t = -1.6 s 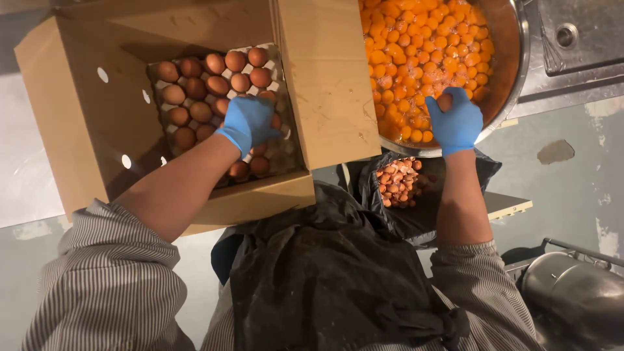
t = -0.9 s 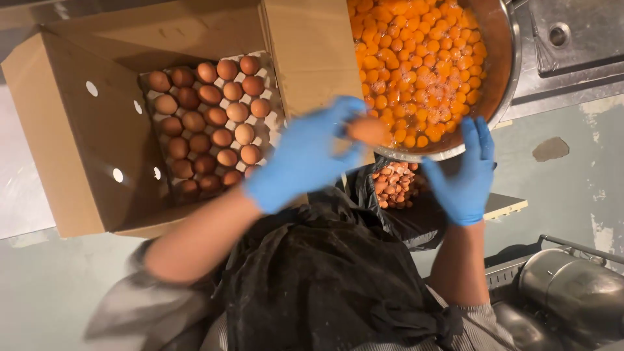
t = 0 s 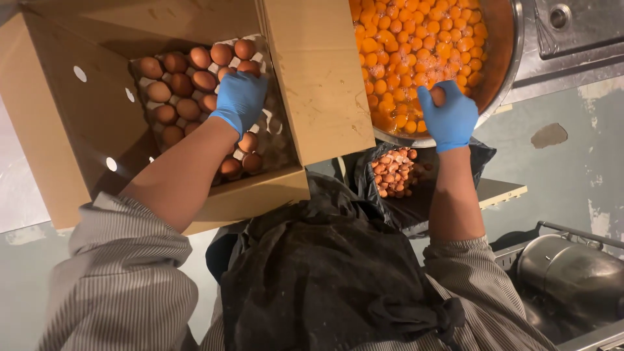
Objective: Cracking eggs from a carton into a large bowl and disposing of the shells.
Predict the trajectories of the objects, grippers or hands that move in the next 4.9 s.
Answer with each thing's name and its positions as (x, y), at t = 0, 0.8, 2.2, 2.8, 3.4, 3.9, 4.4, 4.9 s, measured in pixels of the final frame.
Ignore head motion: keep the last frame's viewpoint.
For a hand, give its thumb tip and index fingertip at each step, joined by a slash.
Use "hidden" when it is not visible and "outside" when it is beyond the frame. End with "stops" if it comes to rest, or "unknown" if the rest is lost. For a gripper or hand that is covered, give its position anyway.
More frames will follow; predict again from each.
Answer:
brown egg: (249, 68) (249, 68) (410, 122) (452, 121) (490, 144) hidden hidden hidden
brown egg: (245, 49) (245, 49) (245, 49) (245, 49) (241, 45) (407, 155) (444, 143) (443, 103)
brown egg: (252, 163) (252, 163) (252, 163) (252, 163) (252, 163) (252, 163) (252, 163) (276, 149)
left hand: (258, 110)/(255, 92) (386, 122)/(384, 83) (399, 138)/(403, 103) (244, 63)/(242, 47) (248, 60)/(239, 37) (410, 165)/(401, 129) (256, 157)/(249, 146) (249, 170)/(259, 166)
right hand: (422, 92)/(439, 94) (407, 129)/(430, 106) (416, 153)/(455, 114) (435, 124)/(451, 113) (467, 142)/(483, 135) (391, 155)/(422, 122) (431, 144)/(447, 130) (430, 104)/(446, 96)

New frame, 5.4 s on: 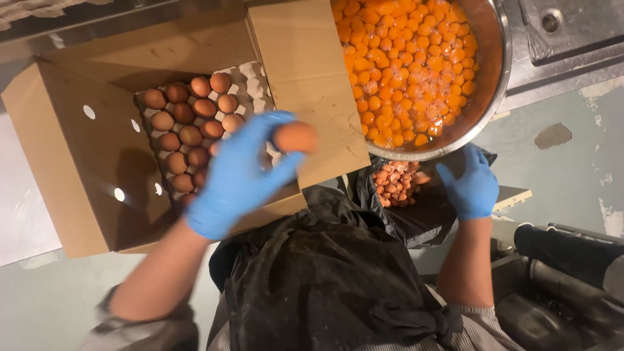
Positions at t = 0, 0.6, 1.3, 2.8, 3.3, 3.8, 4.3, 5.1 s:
brown egg: (294, 137) (429, 149) (477, 126) hidden hidden hidden hidden hidden
light brown egg: (238, 142) (238, 142) (238, 142) hidden (305, 129) (427, 151) (431, 109) hidden
light brown egg: (232, 123) (232, 123) (232, 123) (232, 123) (232, 123) hidden hidden (388, 140)
left hand: (303, 156)/(292, 119) (269, 132)/(255, 116) (240, 165)/(239, 161) (235, 150)/(233, 146) (309, 149)/(298, 108) (281, 113)/(269, 92) (234, 121)/(226, 110) (385, 155)/(385, 116)
right hand: (436, 169)/(462, 148) (417, 144)/(430, 134) (465, 120)/(470, 114) (420, 112)/(437, 105) (428, 169)/(461, 140) (417, 144)/(432, 133) (416, 107)/(431, 102) (389, 154)/(434, 117)

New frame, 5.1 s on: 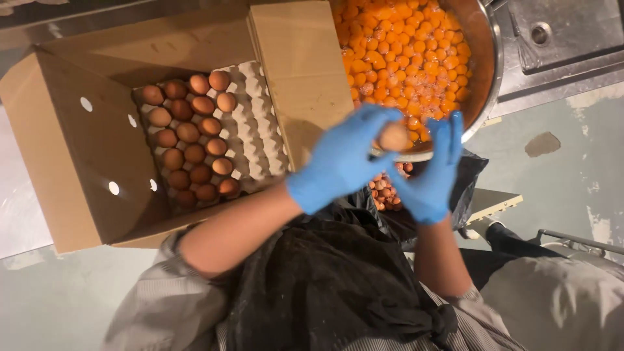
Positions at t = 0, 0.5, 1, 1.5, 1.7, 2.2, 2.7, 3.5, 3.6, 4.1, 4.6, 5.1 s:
light brown egg: (393, 137) (434, 153) (440, 112) hidden hidden hidden hidden hidden hidden hidden hidden hidden
light brown egg: (226, 101) (226, 101) (231, 104) (285, 88) (392, 151) (440, 153) (436, 116) hidden hidden hidden hidden hidden
brown egg: (219, 80) (219, 80) (219, 80) (219, 80) (219, 80) hidden hidden (345, 148) (388, 165) (433, 155) (449, 115) hidden
brown egg: (229, 187) (229, 187) (229, 187) (229, 187) (229, 187) (229, 187) (229, 187) (229, 187) (229, 187) (229, 187) (259, 173) (307, 149)
left hand: (389, 152)/(391, 113) (219, 70)/(214, 60) (235, 115)/(219, 92) (287, 107)/(288, 73) (384, 157)/(387, 122) (237, 74)/(219, 58) (231, 82)/(231, 77) (341, 165)/(345, 119) (383, 179)/(388, 128) (227, 161)/(224, 145) (232, 190)/(229, 188) (304, 167)/(304, 130)
right hand: (392, 153)/(438, 117) (417, 147)/(433, 138) (424, 110)/(440, 100) (438, 170)/(469, 147) (386, 156)/(423, 119) (431, 148)/(447, 137) (425, 114)/(441, 103) (415, 167)/(447, 128) (388, 167)/(417, 126) (417, 153)/(431, 142) (433, 112)/(444, 104) (433, 171)/(463, 149)

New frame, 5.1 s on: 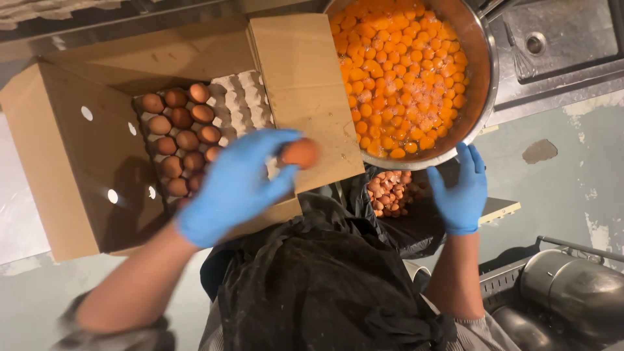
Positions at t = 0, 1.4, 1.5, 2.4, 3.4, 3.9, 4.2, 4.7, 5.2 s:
brown egg: (299, 153) (474, 130) (480, 153) hidden hidden hidden hidden hidden hidden
brown egg: hidden (222, 162) (219, 146) (427, 156) (451, 171) hidden hidden hidden hidden
brown egg: (214, 154) hidden hidden hidden (207, 113) (396, 162) (419, 155) (423, 118) (453, 126)
brown egg: (209, 135) (209, 135) (209, 135) (209, 135) (209, 135) (209, 135) (207, 130) (204, 124) (202, 119)
left hand: (297, 171)/(297, 135) (217, 171)/(213, 165) (223, 158)/(221, 142) (254, 139)/(241, 121) (220, 134)/(208, 110) (392, 173)/(389, 131) (283, 128)/(264, 96) (207, 131)/(207, 128) (201, 128)/(191, 115)
right hand: (426, 172)/(455, 149) (453, 124)/(471, 111) (457, 146)/(476, 131) (415, 153)/(428, 145) (439, 165)/(453, 157) (383, 164)/(405, 130) (409, 153)/(422, 144) (407, 118)/(427, 106) (434, 124)/(451, 114)

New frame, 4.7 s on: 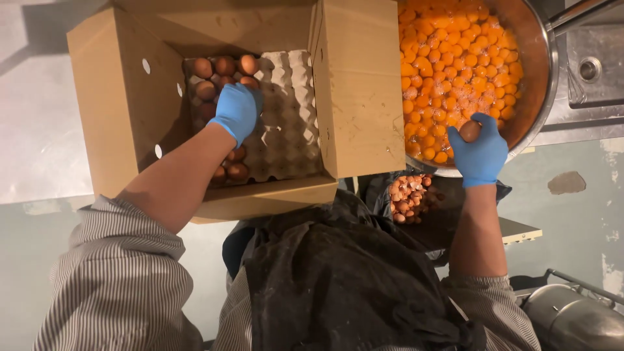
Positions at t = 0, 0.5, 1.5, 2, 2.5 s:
brown egg: (470, 131) (503, 144) hidden hidden hidden
brown egg: (251, 93) (250, 90) (475, 167) (504, 143) hidden
brown egg: (249, 83) hidden hidden (252, 80) (460, 152)
left hand: (246, 104)/(246, 101) (246, 99)/(238, 84) (274, 91)/(259, 71) (241, 84)/(236, 74) (440, 168)/(443, 136)
right hand: (452, 128)/(476, 119) (482, 138)/(501, 131) (454, 162)/(470, 159) (482, 134)/(503, 128) (448, 173)/(494, 145)

